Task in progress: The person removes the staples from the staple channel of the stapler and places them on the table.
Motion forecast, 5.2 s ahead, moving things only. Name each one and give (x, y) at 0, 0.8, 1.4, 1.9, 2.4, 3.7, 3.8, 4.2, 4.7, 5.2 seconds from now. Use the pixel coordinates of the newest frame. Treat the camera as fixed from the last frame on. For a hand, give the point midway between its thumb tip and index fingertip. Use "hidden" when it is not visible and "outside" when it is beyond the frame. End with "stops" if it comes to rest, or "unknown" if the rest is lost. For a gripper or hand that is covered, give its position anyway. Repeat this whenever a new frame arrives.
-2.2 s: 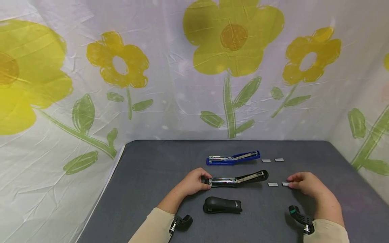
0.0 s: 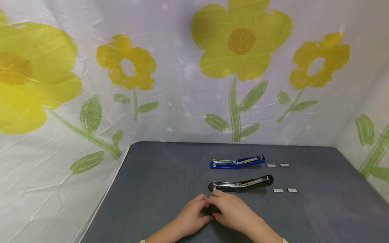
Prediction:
black stapler: (221, 212) (228, 212) (233, 211) (237, 212) stops
silver staple strip: hidden (227, 210) (227, 210) (227, 210) (227, 210) (225, 210) (226, 209) (227, 209) (237, 204) (255, 197)
right hand: (207, 211) (229, 201) (250, 201) (264, 210) (243, 201) (225, 210) (223, 208) (225, 209) (236, 205) (254, 198)

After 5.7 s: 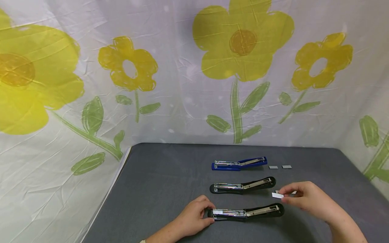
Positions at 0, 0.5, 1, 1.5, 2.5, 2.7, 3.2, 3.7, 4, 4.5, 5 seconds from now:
silver staple strip: (278, 196) (288, 207) (287, 216) stops
right hand: (275, 197) (287, 207) (287, 216) (288, 210) (252, 188) (237, 191) (219, 208) (218, 217) (218, 215) (214, 211) (218, 209)

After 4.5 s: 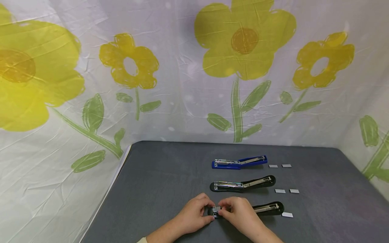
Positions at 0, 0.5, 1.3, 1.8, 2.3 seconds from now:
silver staple strip: (217, 209) (221, 208) (240, 205) (263, 201) (292, 199)
right hand: (214, 209) (218, 207) (239, 208) (263, 202) (291, 199)

